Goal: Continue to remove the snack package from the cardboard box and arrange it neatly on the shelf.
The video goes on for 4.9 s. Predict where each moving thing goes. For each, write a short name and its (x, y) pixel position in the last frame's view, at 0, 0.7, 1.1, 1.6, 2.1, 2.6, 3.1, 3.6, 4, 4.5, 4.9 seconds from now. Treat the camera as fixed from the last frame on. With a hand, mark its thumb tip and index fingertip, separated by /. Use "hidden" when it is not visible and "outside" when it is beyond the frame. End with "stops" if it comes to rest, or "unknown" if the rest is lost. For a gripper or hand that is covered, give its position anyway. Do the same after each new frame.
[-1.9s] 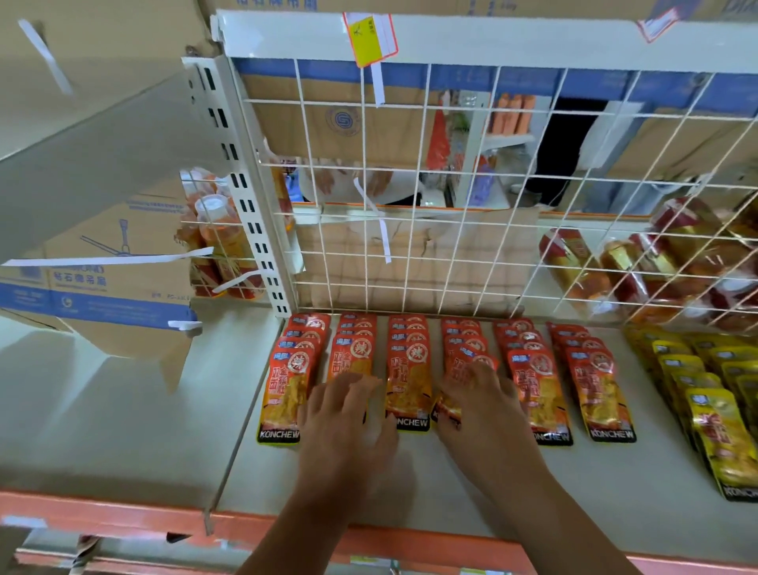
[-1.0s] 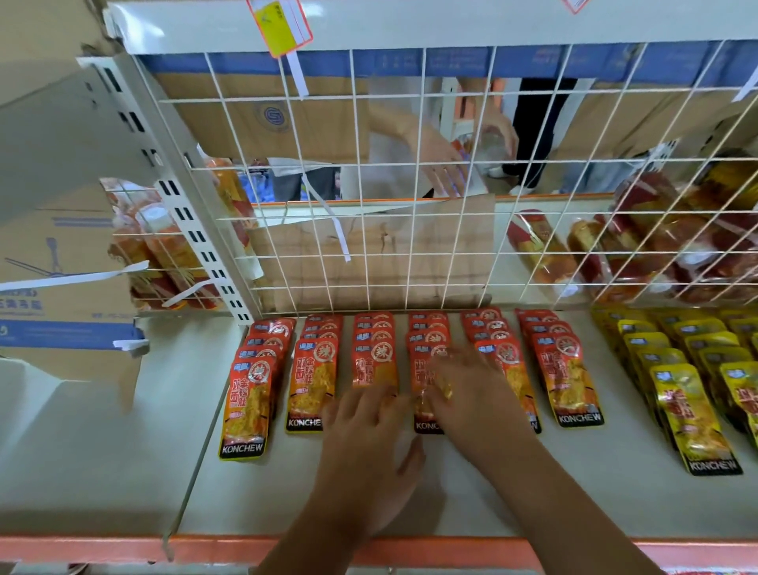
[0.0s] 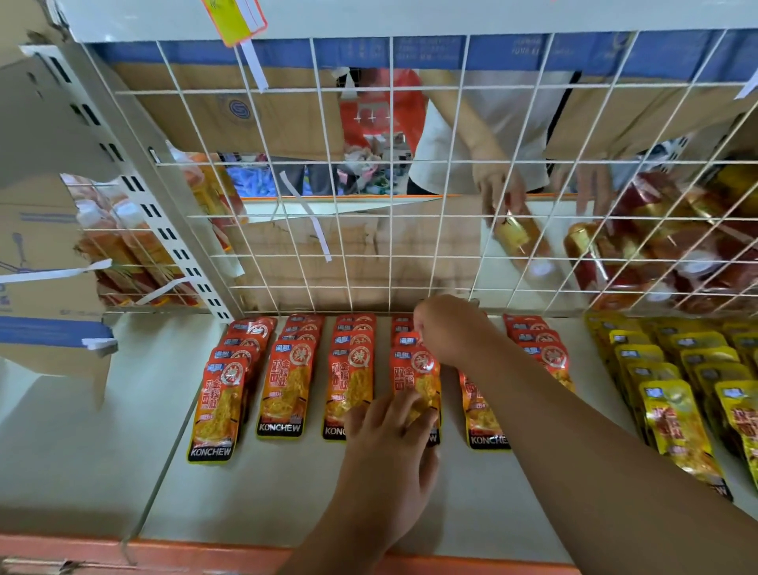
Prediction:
left hand: (434, 453)/(431, 420) (431, 458)/(432, 434) (436, 462)/(434, 434) (433, 474)/(435, 436) (180, 341)/(164, 257) unknown
right hand: (429, 335)/(424, 331) (421, 339)/(420, 327) (417, 328)/(420, 325) (443, 317)/(440, 323) (306, 203)/(283, 175) unknown

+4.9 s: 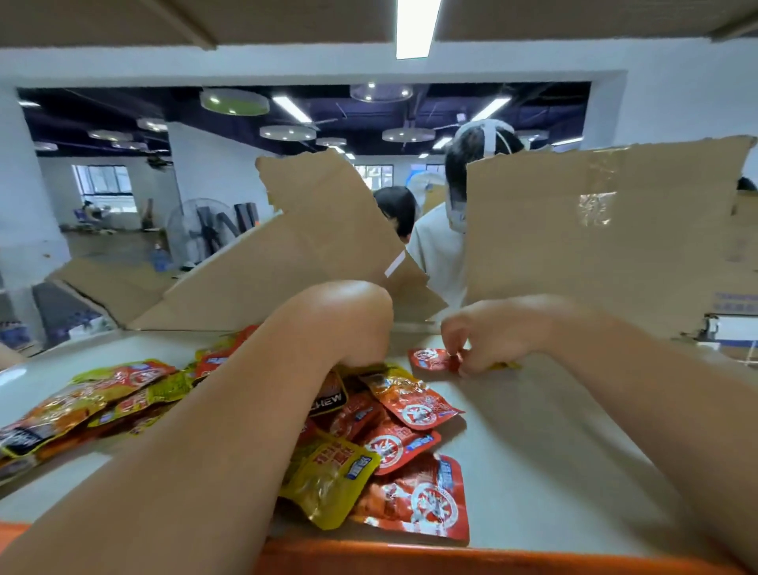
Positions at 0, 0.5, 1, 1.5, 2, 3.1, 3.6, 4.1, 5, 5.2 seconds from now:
red snack packet: (459, 362) (497, 366) (509, 352) (495, 368) (498, 364) outside outside outside outside outside
yellow snack packet: hidden (418, 378) (426, 374) (440, 373) (433, 364) outside outside outside outside outside
left hand: (374, 338)/(363, 348) (386, 353)/(357, 348) (436, 385)/(412, 365) (444, 392)/(423, 366) (431, 378)/(418, 349) outside outside outside outside outside
right hand: (461, 380)/(453, 355) (480, 383)/(493, 360) (488, 362)/(496, 356) (468, 360)/(503, 355) (485, 384)/(481, 351) outside outside outside outside outside

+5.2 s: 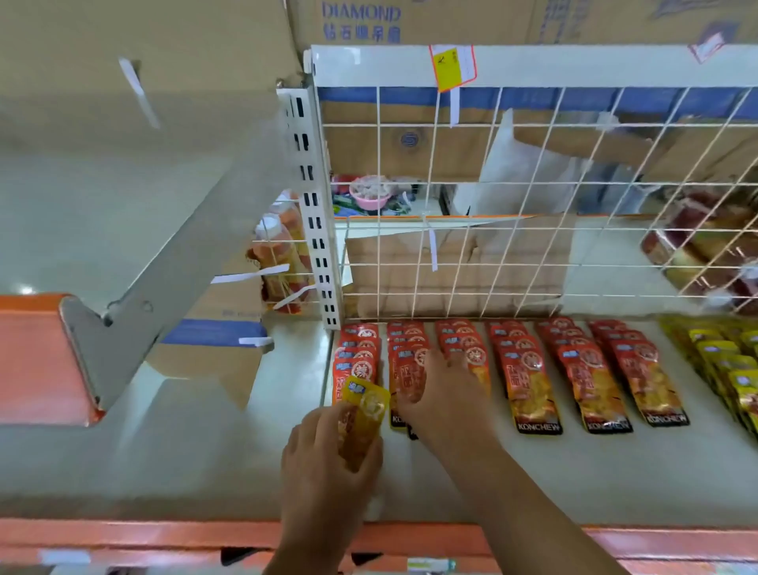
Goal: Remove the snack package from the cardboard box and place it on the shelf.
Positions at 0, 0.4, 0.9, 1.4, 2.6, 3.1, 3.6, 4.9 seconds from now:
yellow snack packet: (360, 422) (363, 424) (365, 425) (367, 425) (399, 437) (479, 439) outside outside
left hand: (380, 446)/(351, 413) (382, 448)/(356, 413) (386, 447)/(358, 411) (385, 451)/(360, 416) (418, 467)/(390, 426) (457, 499)/(465, 470) (594, 507)/(601, 483) outside
right hand: (395, 392)/(422, 357) (393, 392)/(419, 360) (401, 402)/(417, 360) (451, 376)/(474, 355) (423, 469)/(418, 448) (469, 465)/(498, 410) (726, 477)/outside outside

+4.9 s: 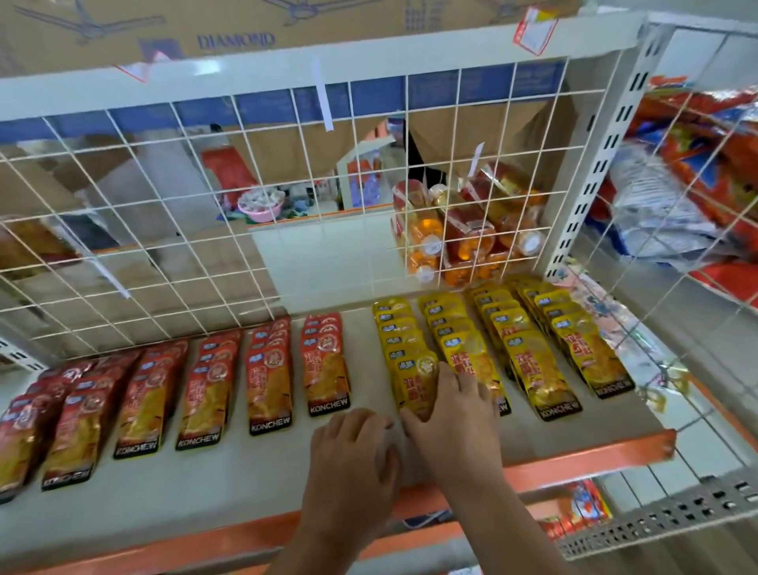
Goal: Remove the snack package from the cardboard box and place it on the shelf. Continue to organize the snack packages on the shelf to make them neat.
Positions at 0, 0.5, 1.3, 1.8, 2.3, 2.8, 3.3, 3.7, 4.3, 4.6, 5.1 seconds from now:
yellow snack packet: (541, 375) (541, 375) (535, 365) (535, 362) (525, 351) (525, 350) (522, 349) (523, 349) (525, 349) (531, 362) (531, 362)
left hand: (394, 452)/(391, 430) (396, 455)/(392, 432) (405, 444)/(411, 415) (412, 444)/(416, 418) (413, 444)/(415, 420) (413, 444)/(416, 420) (413, 445)/(416, 421) (413, 445)/(416, 420) (422, 444)/(412, 401) (424, 440)/(404, 385) (189, 506)/(169, 435)
right hand: (402, 403)/(446, 357) (397, 403)/(440, 357) (528, 381)/(555, 365) (523, 385)/(554, 359) (513, 375)/(540, 355) (509, 372)/(541, 351) (507, 368)/(537, 347) (507, 368)/(540, 344) (505, 371)/(536, 350) (449, 388)/(471, 360) (246, 480)/(279, 428)

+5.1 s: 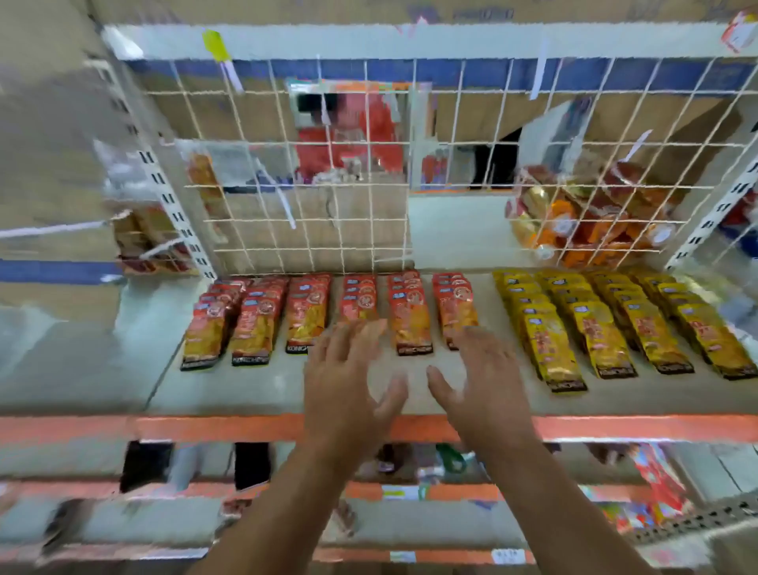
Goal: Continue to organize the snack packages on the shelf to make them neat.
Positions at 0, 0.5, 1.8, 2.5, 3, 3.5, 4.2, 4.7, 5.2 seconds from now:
left hand: (401, 373)/(380, 321) outside outside outside outside outside outside outside outside
right hand: (431, 369)/(446, 340) outside outside outside outside outside outside outside outside

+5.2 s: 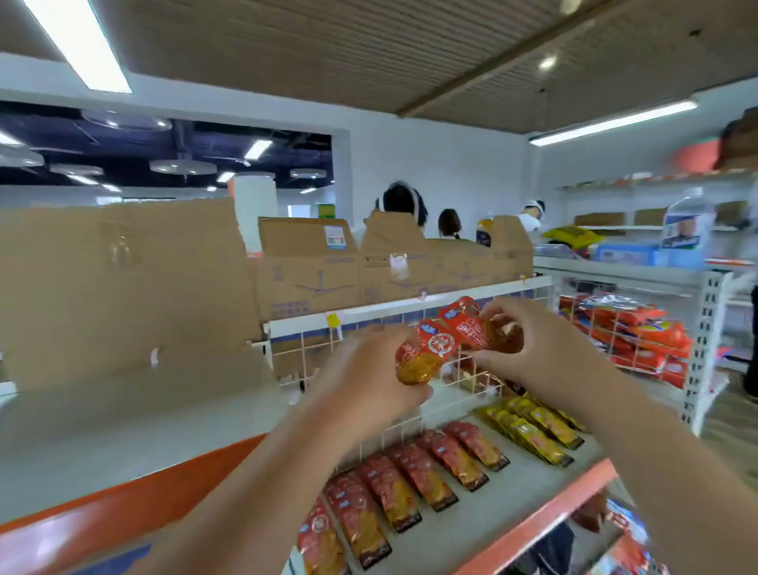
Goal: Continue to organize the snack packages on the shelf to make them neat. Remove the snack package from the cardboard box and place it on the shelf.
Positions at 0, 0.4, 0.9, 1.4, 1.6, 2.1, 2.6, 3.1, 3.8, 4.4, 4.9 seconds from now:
red snack packet: (483, 331) (560, 392) (464, 426) (415, 440) (411, 442) (412, 451) (412, 456) (414, 471) (401, 497) (403, 502) (409, 498)
red snack packet: (424, 354) (479, 416) (424, 429) (376, 483) (380, 516) (373, 525) (372, 529) (376, 523) (371, 522) (372, 525) (374, 528)
left hand: (432, 384)/(424, 336) (499, 438)/(481, 397) (444, 439)/(419, 412) (400, 483)/(365, 468) (403, 519)/(373, 511) (395, 524)/(367, 518) (393, 527)/(364, 522) (399, 528)/(375, 518) (406, 533)/(389, 518) stops
right hand: (470, 353)/(474, 317) (554, 413)/(553, 379) (462, 439)/(461, 415) (409, 449)/(406, 425) (407, 455)/(403, 432) (409, 464)/(404, 443) (410, 471)/(407, 449) (408, 483)/(410, 457) (390, 504)/(401, 471) (389, 506)/(400, 475) (404, 489)/(406, 475)

